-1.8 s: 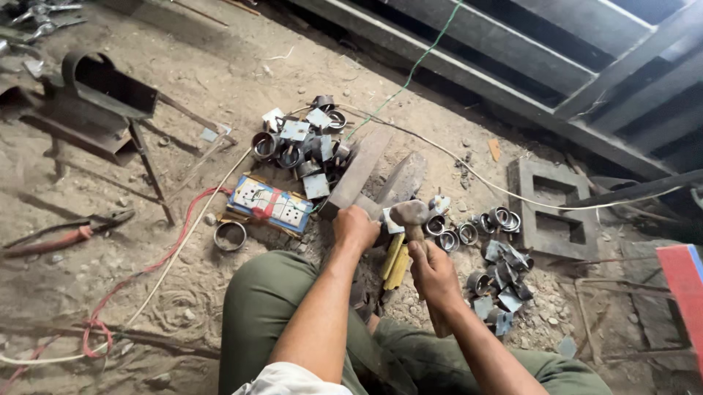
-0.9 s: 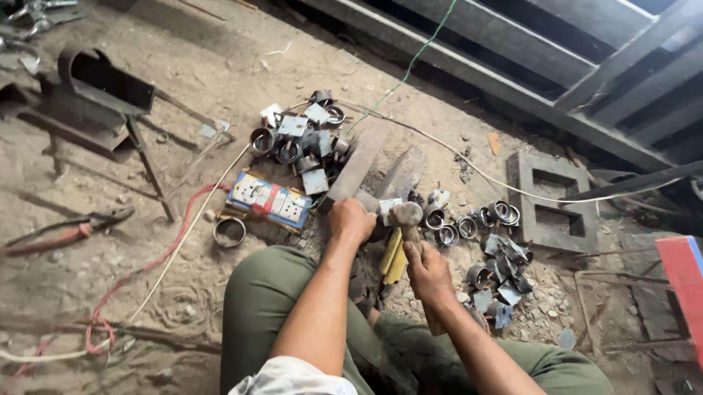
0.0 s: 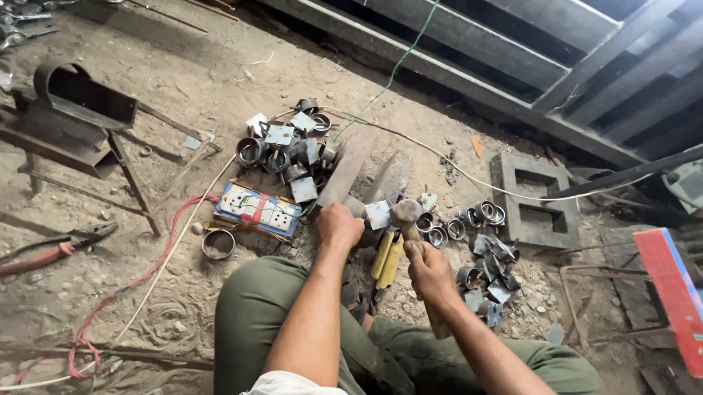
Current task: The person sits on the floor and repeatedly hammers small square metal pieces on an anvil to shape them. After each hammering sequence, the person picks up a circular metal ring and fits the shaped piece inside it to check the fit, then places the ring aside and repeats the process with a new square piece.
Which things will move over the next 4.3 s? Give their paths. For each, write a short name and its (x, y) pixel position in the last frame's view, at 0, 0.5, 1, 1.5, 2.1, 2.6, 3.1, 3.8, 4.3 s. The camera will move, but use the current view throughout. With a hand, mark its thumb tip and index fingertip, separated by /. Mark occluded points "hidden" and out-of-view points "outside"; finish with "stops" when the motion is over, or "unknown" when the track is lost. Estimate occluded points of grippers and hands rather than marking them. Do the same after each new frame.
wooden-handled hammer: (418, 252) (418, 249) (411, 245) (445, 273) (427, 304) (461, 324) stops
metal ring with square plate: (378, 215) (378, 216) (378, 217) (383, 215) (399, 227) (448, 271) (453, 277) (446, 275) (459, 279)
thin metal rod: hidden hidden hidden hidden hidden (448, 269) (451, 276) (444, 274) (433, 271)
left hand: (359, 219)/(348, 218) (361, 221)/(348, 219) (365, 221)/(352, 220) (367, 221)/(357, 220) (387, 226)/(379, 222) (426, 259)/(424, 268) (428, 266)/(428, 277) stops
right hand: (406, 245)/(409, 263) (409, 240)/(409, 256) (401, 237)/(403, 254) (435, 266)/(432, 278) (420, 300)/(428, 295) (476, 284)/(470, 272) (485, 288)/(477, 281) (478, 286)/(469, 275) (467, 307)/(477, 290)

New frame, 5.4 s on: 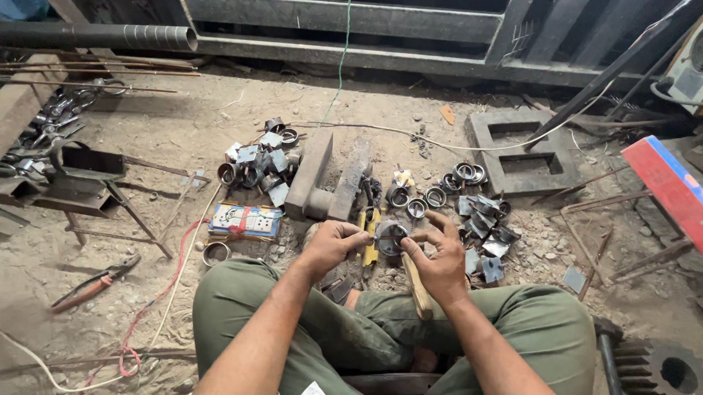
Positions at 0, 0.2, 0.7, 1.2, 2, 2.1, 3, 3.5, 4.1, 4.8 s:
thin metal rod: (376, 238) (376, 237) (375, 236) (383, 233) (388, 228) (387, 228) (385, 233) (386, 233) (386, 232) (382, 228)
left hand: (367, 235)/(370, 242) (366, 236)/(370, 241) (368, 237)/(370, 242) (367, 236)/(370, 241) (360, 227)/(366, 239) (360, 227)/(366, 239) (363, 232)/(369, 238) (362, 232)/(365, 241) (358, 224)/(360, 241) (357, 216)/(354, 240)
right hand: (403, 244)/(411, 239) (399, 248)/(403, 240) (399, 246)/(404, 237) (422, 229)/(413, 238) (421, 232)/(422, 224) (420, 232)/(422, 224) (413, 243)/(415, 234) (417, 239)/(418, 232) (416, 237)/(415, 234) (417, 232)/(417, 235)

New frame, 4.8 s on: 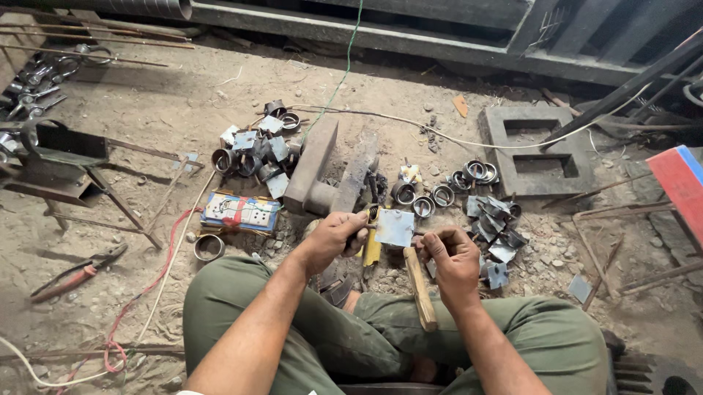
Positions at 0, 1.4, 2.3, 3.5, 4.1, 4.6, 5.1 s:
wooden-handled hammer: (417, 281) (417, 281) (417, 281) (417, 281) (417, 281) (425, 285) (427, 266)
metal ring with square plate: (394, 228) (324, 118) (292, 119) stops
metal ring with square plate: hidden hidden (468, 239) (411, 218) (393, 220) (346, 193) (343, 191)
thin metal rod: (391, 229) hidden hidden (378, 198) (369, 211) hidden hidden
left hand: (365, 215)/(361, 240) (376, 279)/(379, 266) (348, 215)/(356, 210) (370, 219)/(372, 185) (363, 211)/(369, 209) (333, 203)/(330, 203) (329, 203)/(328, 205)
right hand: (429, 236)/(428, 238) (296, 114)/(295, 113) (475, 230)/(480, 229) (428, 218)/(419, 216) (416, 212)/(399, 215) (412, 273)/(426, 266) (417, 260)/(419, 246)

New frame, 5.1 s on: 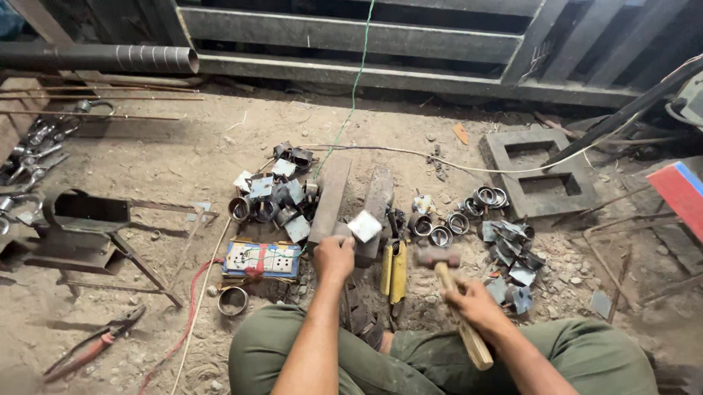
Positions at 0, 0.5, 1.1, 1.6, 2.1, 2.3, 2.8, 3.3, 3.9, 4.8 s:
wooden-handled hammer: (456, 298) (436, 284) (421, 265) (423, 267) (424, 265) (428, 269) (420, 277) (425, 279) (407, 265) (401, 253)
metal ring with square plate: (365, 227) (368, 232) (374, 221) (369, 233) (361, 224) (372, 236) (375, 239) (367, 232) stops
right hand: (443, 293)/(441, 277) (426, 268)/(422, 280) (420, 253)/(414, 268) (422, 256)/(415, 269) (423, 256)/(415, 269) (426, 257)/(418, 271) (416, 266)/(410, 280) (421, 266)/(414, 279) (401, 254)/(400, 270) (392, 238)/(397, 258)

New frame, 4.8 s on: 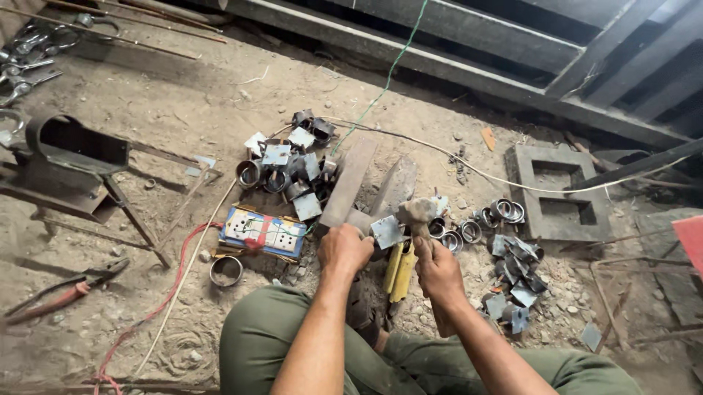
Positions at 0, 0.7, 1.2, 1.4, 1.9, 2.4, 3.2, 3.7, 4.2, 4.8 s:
wooden-handled hammer: (428, 258) (424, 248) (412, 244) (411, 249) (404, 254) (408, 262) (418, 270) (421, 273) (424, 273) (423, 263)
right hand: (416, 238)/(416, 259) (408, 236)/(415, 256) (397, 233)/(406, 253) (397, 236)/(407, 252) (390, 239)/(401, 250) (395, 249)/(404, 266) (406, 255)/(408, 272) (407, 259)/(415, 274) (407, 259)/(417, 277) (411, 250)/(415, 269)

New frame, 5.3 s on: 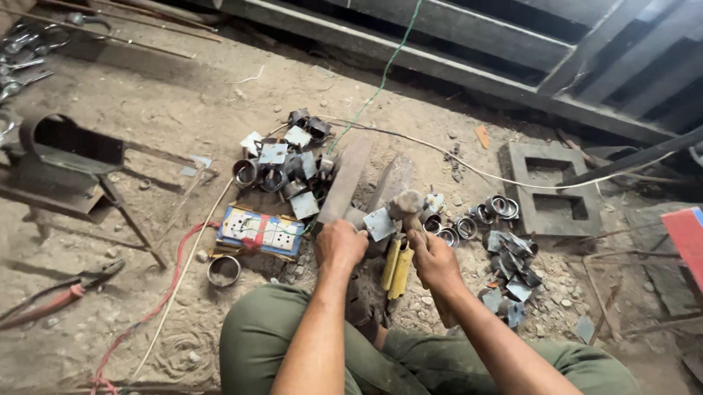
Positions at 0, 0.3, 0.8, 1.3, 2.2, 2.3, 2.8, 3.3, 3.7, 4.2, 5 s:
wooden-handled hammer: (423, 248) (421, 242) (457, 276) (446, 312) (491, 343) stops
metal ring with square plate: (379, 225) (382, 225) (382, 221) (394, 227) (457, 282) (455, 281) (451, 279) (443, 284) stops
thin metal rod: hidden hidden hidden hidden (455, 282) (454, 281) (448, 281) (442, 280) stops
left hand: (370, 232)/(356, 234) (372, 233)/(355, 234) (370, 231)/(357, 230) (384, 233)/(375, 229) (430, 273)/(430, 290) (429, 272)/(429, 288) (432, 278)/(428, 289) (421, 264)/(413, 292) (428, 277)/(422, 286) (424, 283)/(417, 279) (423, 283)/(415, 284)
right hand: (412, 234)/(415, 255) (410, 229)/(413, 248) (446, 267)/(449, 283) (436, 308)/(443, 300) (482, 292)/(476, 281) (481, 294)/(477, 284) (472, 285)/(465, 278) (471, 283)/(461, 298) (470, 284)/(461, 290) (466, 288)/(460, 287) (471, 286)/(464, 285)

